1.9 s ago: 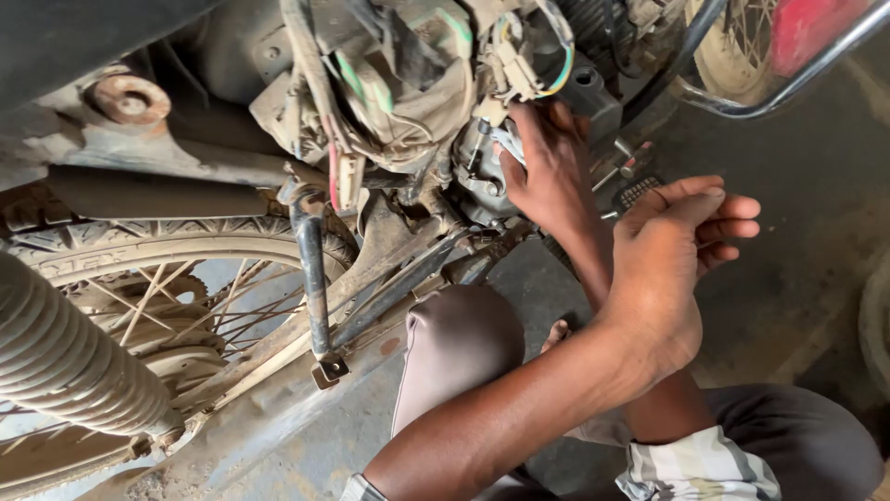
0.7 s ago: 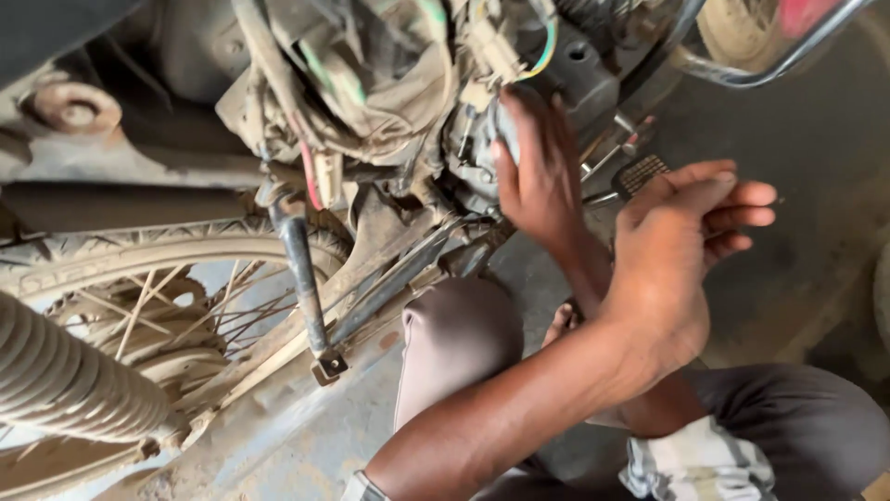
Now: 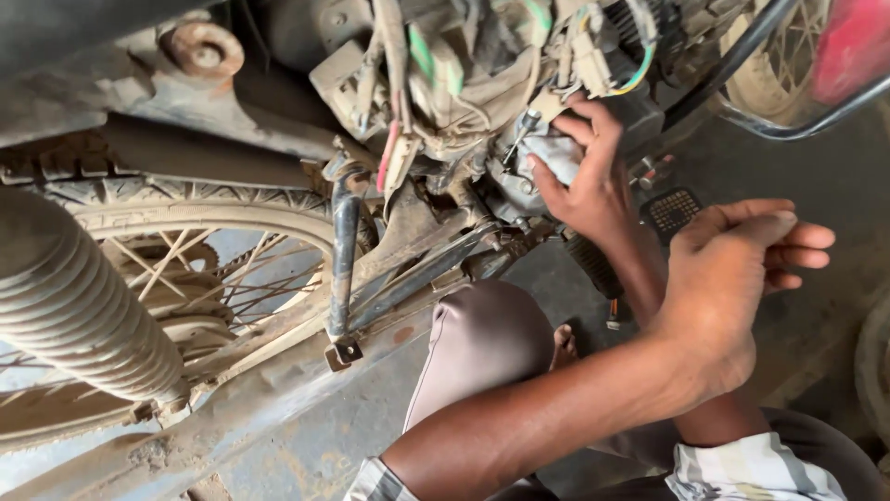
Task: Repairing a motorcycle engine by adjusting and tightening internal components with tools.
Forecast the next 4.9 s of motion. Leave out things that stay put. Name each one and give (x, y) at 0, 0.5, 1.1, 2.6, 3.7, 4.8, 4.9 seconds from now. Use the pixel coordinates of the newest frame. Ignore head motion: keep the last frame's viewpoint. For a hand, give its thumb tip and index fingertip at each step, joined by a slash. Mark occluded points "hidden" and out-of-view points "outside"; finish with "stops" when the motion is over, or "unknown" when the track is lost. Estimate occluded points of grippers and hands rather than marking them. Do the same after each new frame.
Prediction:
light grey cloth rag: (552, 154) (531, 158) (518, 164) (656, 139) (683, 177) (631, 90) (620, 88)
left hand: (776, 218)/(789, 211) (776, 221)/(787, 212) (764, 208)/(775, 201) (752, 240)/(767, 235) (776, 260)/(790, 259) (767, 251)/(788, 252) (764, 248)/(783, 247)
right hand: (533, 157)/(581, 103) (530, 165)/(549, 99) (515, 178)/(533, 107) (640, 158)/(668, 130) (719, 180)/(725, 172) (612, 125)/(613, 100) (612, 115)/(610, 109)

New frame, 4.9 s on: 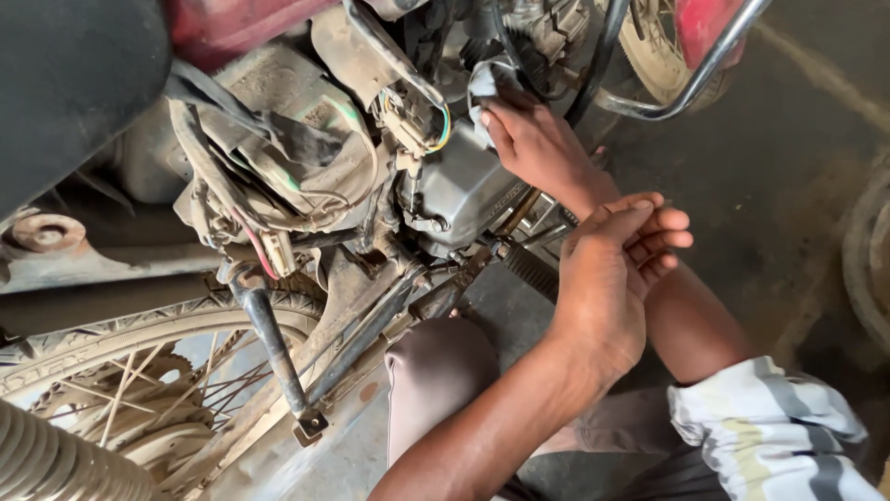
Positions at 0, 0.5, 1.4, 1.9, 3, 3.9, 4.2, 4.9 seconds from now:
light grey cloth rag: (485, 92) (581, 219) (496, 116) (432, 111) hidden (444, 244) (441, 246) (469, 309)
left hand: (636, 207)/(654, 200) (641, 210)/(660, 203) (647, 209)/(661, 201) (642, 201)/(658, 193) (654, 210)/(673, 205) (636, 207)/(656, 201) stops
right hand: (487, 119)/(486, 113) (573, 130)/(582, 142) (520, 129)/(531, 113) (500, 104)/(499, 87) (485, 241)/(496, 251) (422, 269)/(423, 216) (430, 265)/(415, 222) (470, 269)/(466, 261)

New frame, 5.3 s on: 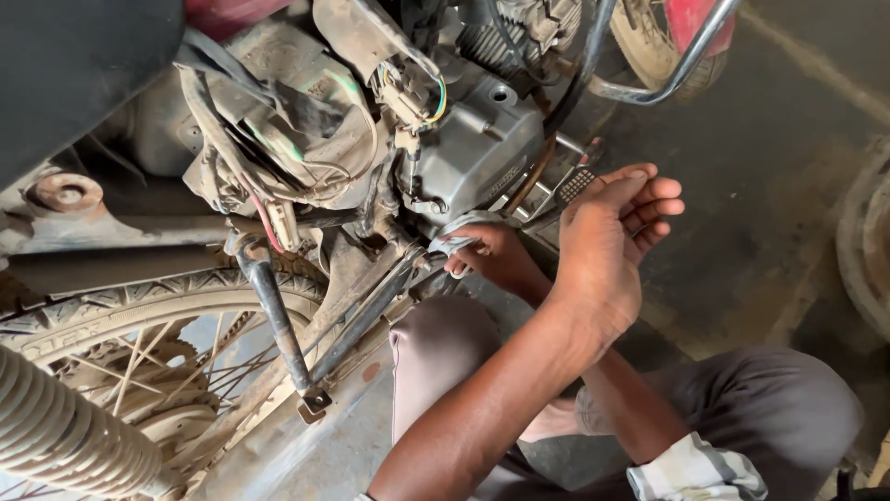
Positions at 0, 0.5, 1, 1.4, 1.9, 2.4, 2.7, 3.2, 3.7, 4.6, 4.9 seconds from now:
light grey cloth rag: (462, 234) (476, 273) (699, 220) (758, 213) (703, 251) (647, 301) stops
clutch cable with metal adjuster: (410, 164) (410, 164) (410, 164) (410, 164) (410, 164) (410, 164) (410, 164) (410, 164) (410, 164) (410, 164) (374, 163)
left hand: (635, 177)/(649, 171) (579, 170)/(599, 169) (495, 116)/(491, 107) (395, 165)/(389, 152) (383, 155)/(368, 150) (381, 147)/(364, 151) (387, 157)/(373, 160) (454, 180)/(394, 154) (464, 227)/(418, 169) (441, 183)/(409, 192) (403, 179)/(378, 183)
right hand: (456, 252)/(441, 244) (520, 261)/(517, 255) (701, 214)/(683, 204) (738, 180)/(721, 191) (683, 247)/(683, 244) (654, 254)/(657, 235) (639, 219)/(644, 194) (510, 229)/(517, 198) (526, 255)/(526, 220) (525, 289)/(514, 244) (504, 282)/(497, 241)

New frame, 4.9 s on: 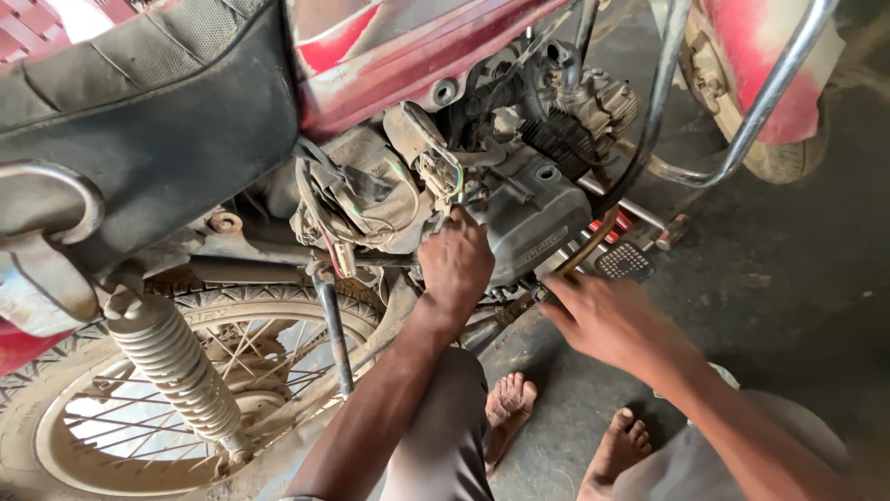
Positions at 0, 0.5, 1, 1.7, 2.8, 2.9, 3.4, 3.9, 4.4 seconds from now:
clutch cable with metal adjuster: (452, 206) (474, 192) (471, 192) (463, 190) (463, 194) stops
left hand: (481, 226)/(463, 228) (478, 240)/(459, 237) (469, 233)/(467, 230) (472, 239)/(462, 232) (470, 238)/(463, 233) (469, 237)/(462, 231) stops
right hand: (547, 313)/(546, 279) (480, 180)/(483, 174) (473, 180)/(477, 176) (472, 201)/(481, 197) (467, 209)/(467, 197) (465, 208)/(461, 201) (471, 182)/(472, 180) (464, 190)/(468, 179) (469, 195)/(473, 184)

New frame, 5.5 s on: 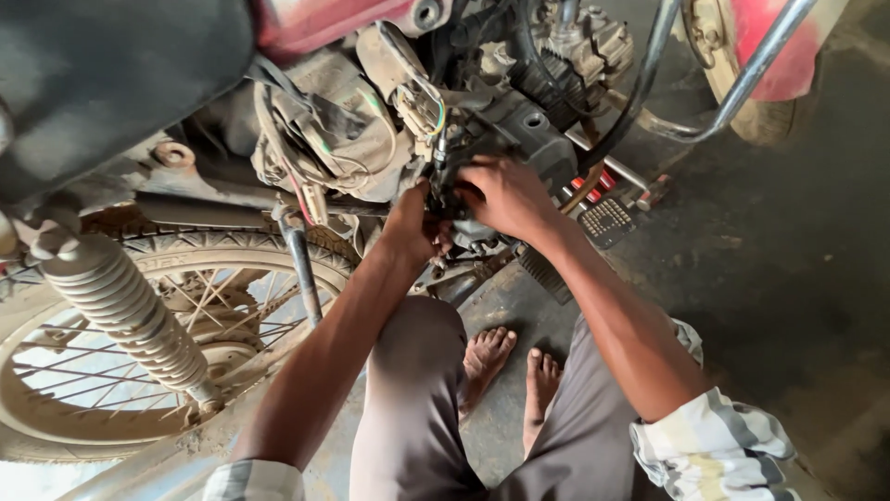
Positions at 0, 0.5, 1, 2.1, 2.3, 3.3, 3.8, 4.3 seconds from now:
left hand: (427, 181)/(444, 198) (431, 189)/(437, 190) (414, 195)/(421, 194) (426, 200)/(428, 196) (424, 200)/(428, 196) (416, 215)/(427, 218) (437, 217)/(449, 222) (436, 207)/(440, 211)
right hand: (464, 192)/(462, 182) (474, 190)/(461, 183) (444, 186)/(453, 179) (442, 187)/(450, 188) (446, 186)/(454, 187) (436, 190)/(441, 185) (439, 188)/(446, 189) (448, 192)/(448, 188)

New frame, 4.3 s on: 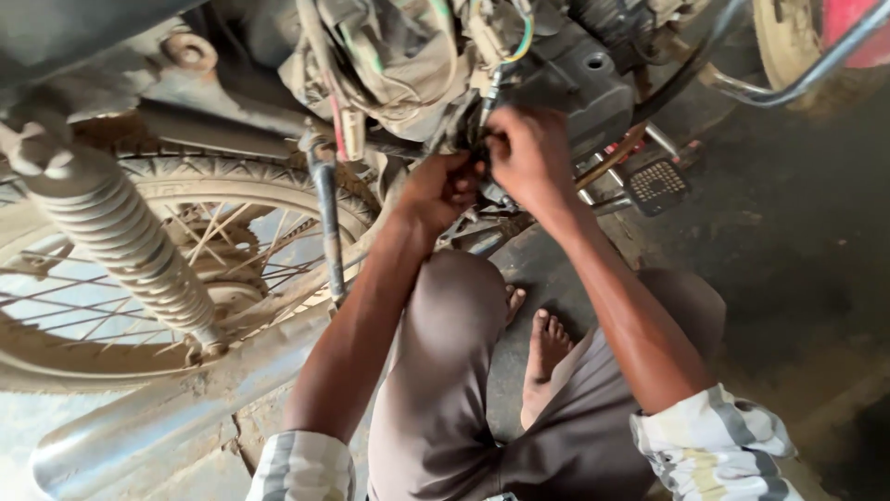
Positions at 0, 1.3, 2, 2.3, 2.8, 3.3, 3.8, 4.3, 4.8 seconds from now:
clutch cable with metal adjuster: (491, 95) (491, 103) (488, 108) (485, 110) (484, 117) (491, 113) (498, 100) stops
left hand: (465, 155)/(469, 161) (477, 162)/(478, 167) (472, 162)/(477, 171) (471, 156)/(470, 161) (470, 164)/(463, 151) (468, 164)/(465, 149) (502, 164)/(491, 156) (517, 181)/(511, 163) (534, 174)/(526, 158)
right hand: (489, 140)/(490, 135) (473, 133)/(498, 68) (472, 138)/(501, 71) (477, 133)/(501, 76) (474, 137)/(492, 97) (485, 139)/(502, 103) (722, 72)/(750, 46) outside (719, 263)/(717, 262)

